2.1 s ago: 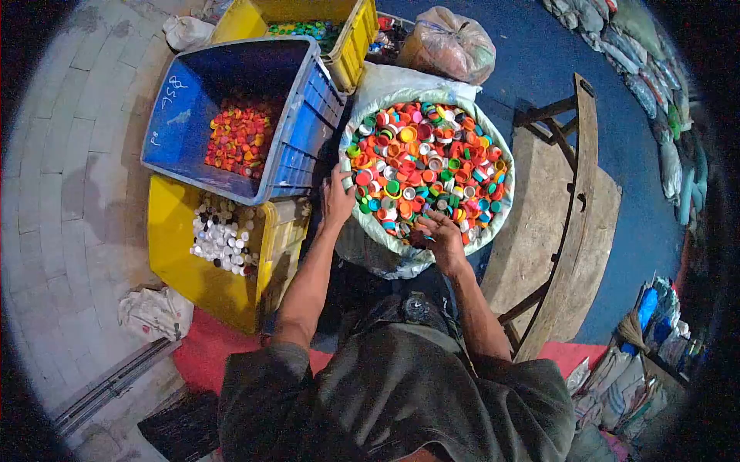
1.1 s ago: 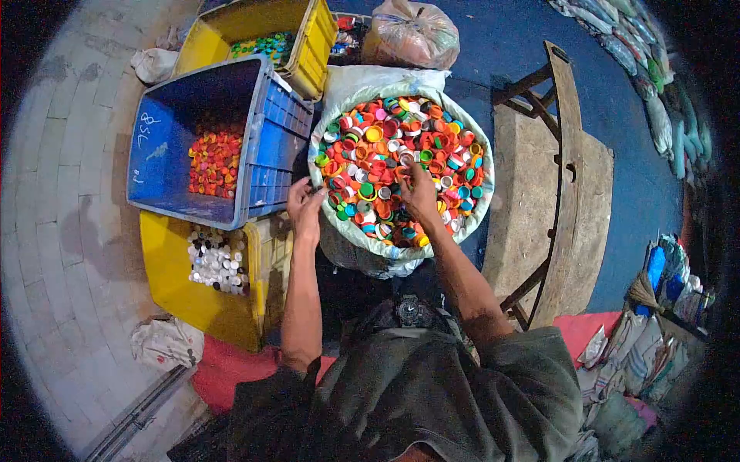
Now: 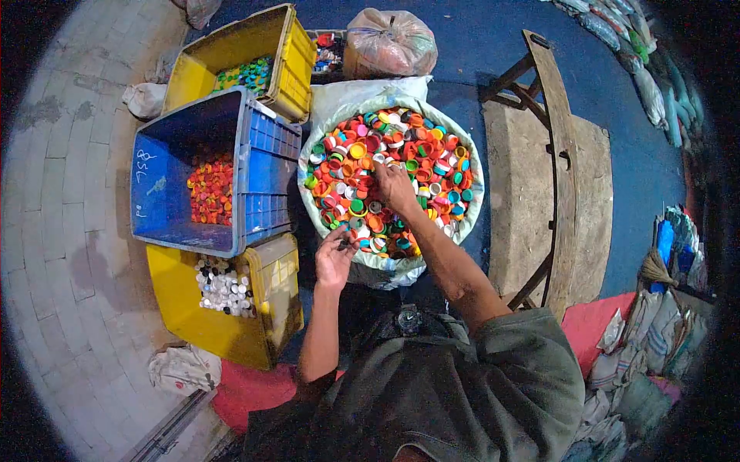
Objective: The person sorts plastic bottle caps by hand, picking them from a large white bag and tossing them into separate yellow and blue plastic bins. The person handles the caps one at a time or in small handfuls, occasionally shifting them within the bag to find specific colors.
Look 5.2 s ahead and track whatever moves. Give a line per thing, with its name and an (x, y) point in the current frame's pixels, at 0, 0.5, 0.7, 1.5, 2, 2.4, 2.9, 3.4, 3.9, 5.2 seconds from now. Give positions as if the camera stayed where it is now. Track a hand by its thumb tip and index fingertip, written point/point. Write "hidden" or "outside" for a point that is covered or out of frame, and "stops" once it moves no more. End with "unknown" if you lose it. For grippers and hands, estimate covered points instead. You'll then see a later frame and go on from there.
handful of black bottle caps: (379, 180) (415, 211) (463, 231) (485, 235) (461, 232) (437, 232) (432, 233) (423, 241) (283, 310) hidden
handful of black bottle caps: (346, 240) (356, 229) (370, 207) (415, 131) (407, 170) (390, 227) (405, 237) (365, 254) (258, 330) hidden
left hand: (337, 242)/(344, 227) (356, 212)/(354, 214) (383, 180)/(374, 179) (416, 138)/(412, 114) (410, 157)/(407, 154) (375, 214)/(393, 210) (393, 223)/(407, 220) (352, 248)/(362, 232) (247, 337)/(249, 323) (412, 244)/(400, 228)
right hand: (384, 183)/(378, 161) (417, 212)/(416, 198) (468, 234)/(463, 219) (487, 226)/(483, 222) (454, 232)/(461, 219) (434, 241)/(444, 207) (427, 242)/(439, 215) (420, 228)/(406, 221) (275, 301)/(268, 301) (449, 267)/(449, 256)

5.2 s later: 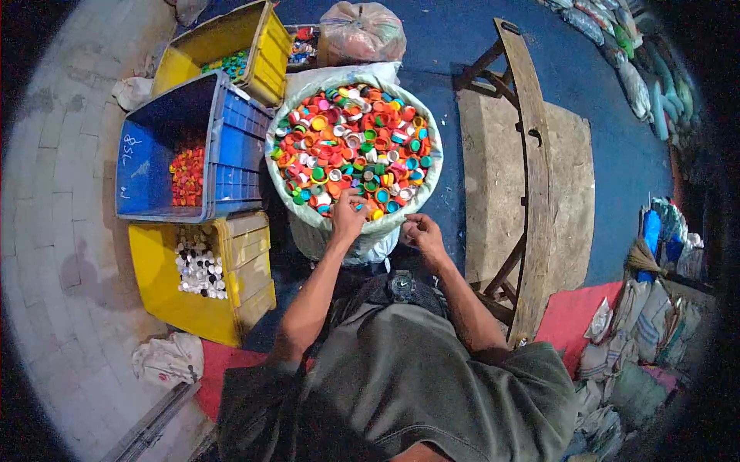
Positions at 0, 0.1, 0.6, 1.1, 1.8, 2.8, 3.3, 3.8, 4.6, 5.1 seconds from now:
handful of teal bottle caps: (358, 208) (366, 208) (364, 205) (361, 203) (354, 222) (361, 212) (364, 208) (361, 194) (371, 184) (449, 113)
handful of blue bottle caps: hidden hidden hidden hidden hidden (447, 206) (441, 208) (435, 180) (437, 167) (493, 115)
left hand: (368, 206)/(356, 190) (374, 203)/(367, 185) (380, 198)/(382, 177) (375, 199)/(366, 190) (342, 216)/(351, 210) (358, 193)/(345, 183) (365, 210)/(357, 198) (358, 192)/(352, 187) (361, 173)/(373, 166) (437, 104)/(446, 100)
right hand: (406, 227)/(407, 218) (419, 221)/(419, 211) (437, 203)/(436, 196) (412, 207)/(410, 191) (396, 209)/(392, 190) (449, 207)/(440, 193) (450, 201)/(440, 191) (426, 182)/(435, 172) (442, 154)/(429, 152) (500, 107)/(485, 105)

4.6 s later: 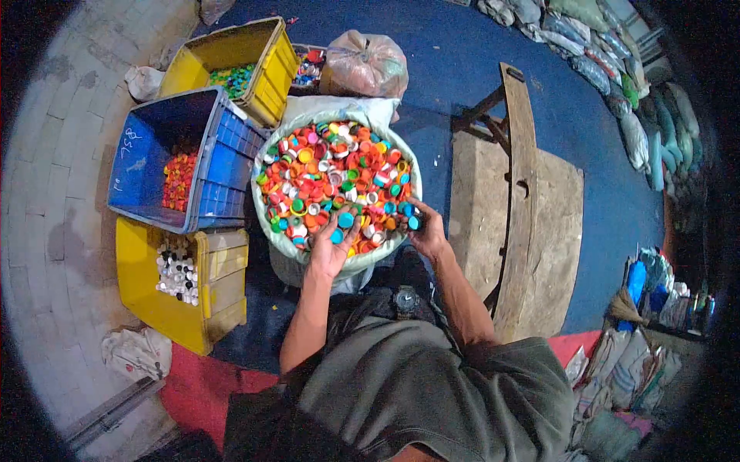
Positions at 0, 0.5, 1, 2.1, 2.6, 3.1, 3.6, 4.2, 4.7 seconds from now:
handful of teal bottle caps: (342, 226) (430, 163) (416, 128) hidden hidden hidden hidden hidden hidden
handful of blue bottle caps: (410, 216) (477, 167) (446, 118) hidden hidden hidden hidden hidden hidden
left hand: (333, 215)/(347, 209) (419, 154)/(429, 150) (397, 126)/(409, 120) (388, 164)/(379, 169) (397, 208)/(385, 208) (386, 216)/(377, 216) (398, 203)/(374, 193) (394, 195)/(380, 182) (398, 190)/(382, 181)
right hand: (418, 204)/(405, 200) (485, 160)/(471, 156) (454, 110)/(438, 109) (428, 131)/(419, 125) (419, 177)/(412, 168) (392, 196)/(395, 177) (392, 177)/(388, 184) (401, 200)/(388, 184) (403, 190)/(390, 181)

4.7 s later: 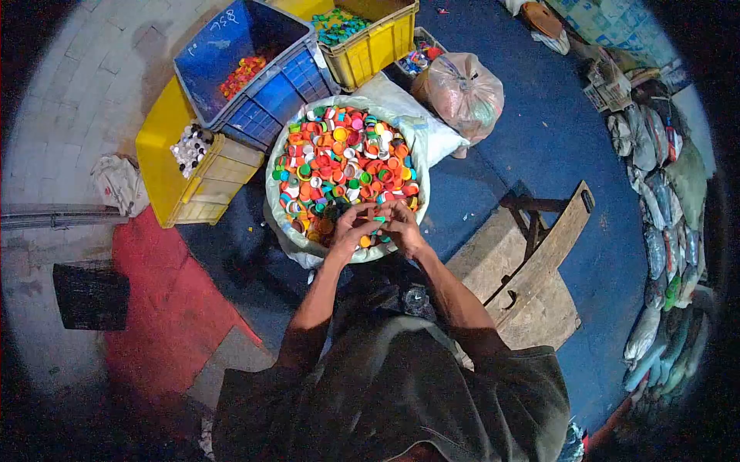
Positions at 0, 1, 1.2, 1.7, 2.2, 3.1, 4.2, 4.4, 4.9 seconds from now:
handful of green bottle caps: (380, 218) (409, 224) (404, 215) (372, 180) (388, 190) (425, 224) hidden hidden hidden
handful of green bottle caps: hidden (354, 185) (351, 186) (325, 229) (337, 209) (374, 175) hidden hidden hidden
left hand: (379, 222)/(375, 204) (359, 190)/(354, 172) (355, 190)/(351, 174) (317, 215)/(323, 215) (347, 201)/(344, 201) (375, 175)/(368, 172) (319, 19)/(332, 30) (323, 83)/(327, 82) (365, 201)/(357, 195)
right hand: (385, 225)/(382, 209) (413, 225)/(412, 212) (404, 218)/(406, 209) (368, 179)/(375, 174) (382, 185)/(384, 187) (428, 218)/(423, 210) (402, 16)/(401, 17) (425, 81)/(417, 77) (410, 195)/(421, 183)

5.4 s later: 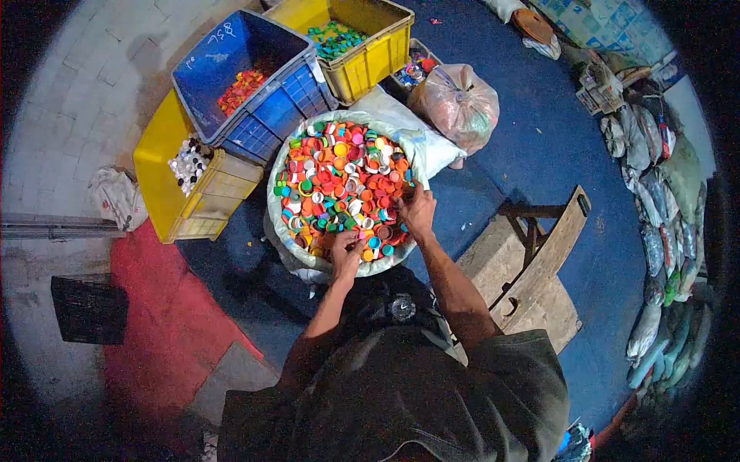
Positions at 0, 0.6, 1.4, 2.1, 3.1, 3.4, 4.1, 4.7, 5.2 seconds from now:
handful of red-orange bottle caps: (405, 199) (430, 232) (421, 208) (423, 198) (420, 217) (369, 215) hidden hidden hidden
handful of red bottle caps: hidden (377, 210) (370, 215) (368, 214) (377, 203) (328, 211) hidden hidden hidden
left hand: (365, 240)/(356, 233) (387, 212)/(375, 197) (365, 201)/(368, 202) (377, 215)/(369, 203) (381, 195)/(382, 197) (320, 201)/(333, 199) (165, 127)/(203, 118) (332, 227)/(322, 211) (338, 222)/(343, 203)
right hand: (398, 198)/(415, 179) (437, 222)/(427, 215) (416, 212)/(425, 196) (412, 195)/(421, 181) (430, 208)/(416, 200) (376, 202)/(360, 198) (248, 91)/(242, 92) (403, 248)/(407, 247) (403, 262)/(407, 259)

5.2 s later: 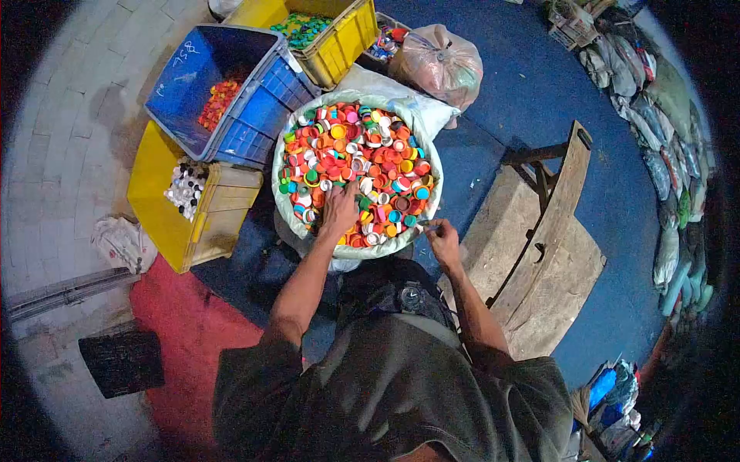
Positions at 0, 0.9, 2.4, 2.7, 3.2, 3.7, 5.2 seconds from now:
handful of dark green bottle caps: hidden (330, 208) (326, 233) (333, 218) (359, 201) (362, 202) (359, 221)
handful of green bottle caps: hidden hidden (367, 205) (373, 209) (436, 236) (423, 243) (415, 220)
left hand: (353, 204)/(354, 184) (343, 205)/(334, 195) (324, 220)/(327, 213) (344, 212)/(343, 209) (359, 204)/(353, 196) (363, 206)/(358, 199) (354, 208)/(362, 203)
right hand: (428, 229)/(431, 226) (400, 226)/(403, 220) (370, 211)/(368, 194) (375, 208)/(380, 198) (441, 232)/(433, 227) (422, 232)/(422, 231) (409, 223)/(420, 216)

